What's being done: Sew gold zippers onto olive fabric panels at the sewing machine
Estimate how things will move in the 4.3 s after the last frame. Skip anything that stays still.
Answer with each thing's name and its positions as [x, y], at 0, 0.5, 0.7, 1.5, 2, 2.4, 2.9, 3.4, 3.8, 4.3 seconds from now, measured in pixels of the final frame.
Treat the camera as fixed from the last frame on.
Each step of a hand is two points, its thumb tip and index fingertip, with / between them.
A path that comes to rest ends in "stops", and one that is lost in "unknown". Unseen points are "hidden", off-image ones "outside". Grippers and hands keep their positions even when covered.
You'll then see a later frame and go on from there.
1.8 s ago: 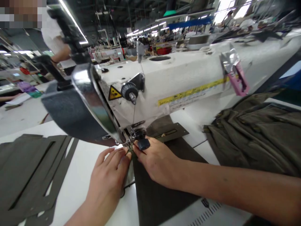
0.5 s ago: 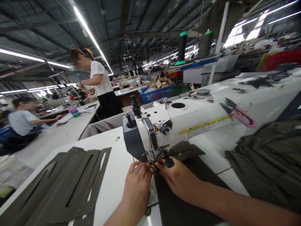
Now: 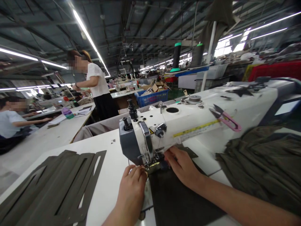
olive fabric panel with gold zipper: [176, 188] [179, 190] [178, 189] [177, 189] [177, 198] [179, 204] [178, 203] [175, 198] stops
left hand: [145, 174]/[148, 176] [145, 175]/[149, 177] [146, 177]/[149, 178] [146, 178]/[149, 179] [147, 180]/[151, 180] [147, 178]/[151, 178] [146, 176]/[150, 177] [145, 176]/[149, 177] [145, 175]/[149, 176] [143, 174]/[148, 175]
right hand: [165, 151]/[167, 161] [165, 151]/[169, 162] [164, 151]/[168, 161] [164, 151]/[168, 163] [161, 166]/[157, 169] [158, 173]/[151, 174] [157, 172]/[151, 173] [156, 171]/[150, 173] [155, 171]/[152, 177] [164, 175]/[157, 166]

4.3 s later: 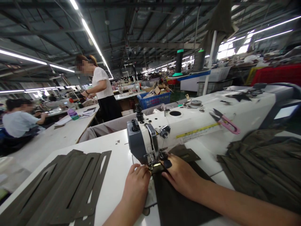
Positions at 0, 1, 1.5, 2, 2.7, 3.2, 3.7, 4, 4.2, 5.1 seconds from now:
olive fabric panel with gold zipper: [179, 195] [182, 216] [184, 198] [177, 214] [193, 217] [187, 208] [189, 212] [188, 215] [189, 217] [186, 212]
left hand: [148, 172]/[152, 174] [160, 189]/[163, 192] [158, 215]/[168, 200] [160, 188]/[164, 182] [157, 204]/[161, 208] [151, 195]/[157, 194] [151, 190]/[155, 187] [152, 186]/[158, 180] [156, 185]/[162, 181] [156, 182]/[160, 179]
right hand: [167, 174]/[160, 165] [173, 199]/[168, 193] unknown

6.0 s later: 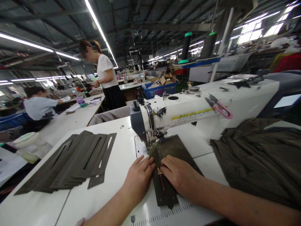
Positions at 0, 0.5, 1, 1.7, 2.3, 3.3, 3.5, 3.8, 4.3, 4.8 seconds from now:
olive fabric panel with gold zipper: [172, 164] [175, 167] [175, 165] [174, 155] [171, 146] [166, 148] [167, 148] [169, 147] [170, 144] [165, 140]
left hand: [150, 171]/[157, 167] [151, 173]/[158, 167] [150, 173]/[159, 168] [151, 161]/[156, 160] [149, 154]/[154, 151] [147, 164]/[156, 154] [147, 164]/[156, 155] [146, 164]/[154, 156] [151, 162]/[157, 159] [151, 156]/[150, 156]
right hand: [165, 172]/[163, 174] [170, 199]/[160, 188] [170, 199]/[161, 190] [165, 176]/[160, 178] [160, 163]/[155, 164] [155, 148]/[157, 148] [154, 143]/[156, 146] [156, 156]/[154, 150] [160, 161]/[153, 157] [155, 152]/[153, 154]

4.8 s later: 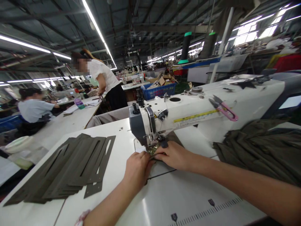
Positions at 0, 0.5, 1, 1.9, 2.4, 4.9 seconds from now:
olive fabric panel with gold zipper: [167, 143] [170, 149] [170, 143] [170, 143] [170, 142] hidden
left hand: [152, 160]/[151, 161] [152, 164]/[156, 164] [151, 157]/[154, 157] [148, 156]/[152, 156] [148, 155]/[151, 156] unknown
right hand: [157, 156]/[154, 159] [161, 166]/[155, 163] [158, 156]/[152, 156] [158, 153]/[152, 153] [157, 153]/[153, 153] unknown

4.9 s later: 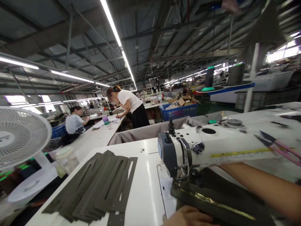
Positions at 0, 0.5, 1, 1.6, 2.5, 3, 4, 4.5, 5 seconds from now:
olive fabric panel with gold zipper: hidden [228, 213] [230, 222] [227, 217] outside [218, 225] [215, 213] stops

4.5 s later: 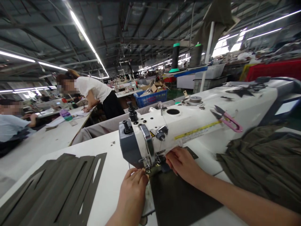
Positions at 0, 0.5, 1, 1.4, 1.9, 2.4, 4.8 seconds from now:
olive fabric panel with gold zipper: [179, 191] [178, 193] [179, 191] [180, 192] [183, 203] [181, 201] hidden
left hand: [146, 177]/[149, 178] [147, 180]/[150, 182] [147, 181]/[150, 183] [147, 183]/[151, 184] [148, 181]/[152, 182] [147, 178]/[151, 180] outside
right hand: [165, 151]/[170, 164] [165, 152]/[170, 165] [165, 153]/[169, 165] [164, 155]/[167, 166] [157, 175]/[151, 179] [155, 173]/[151, 178] unknown

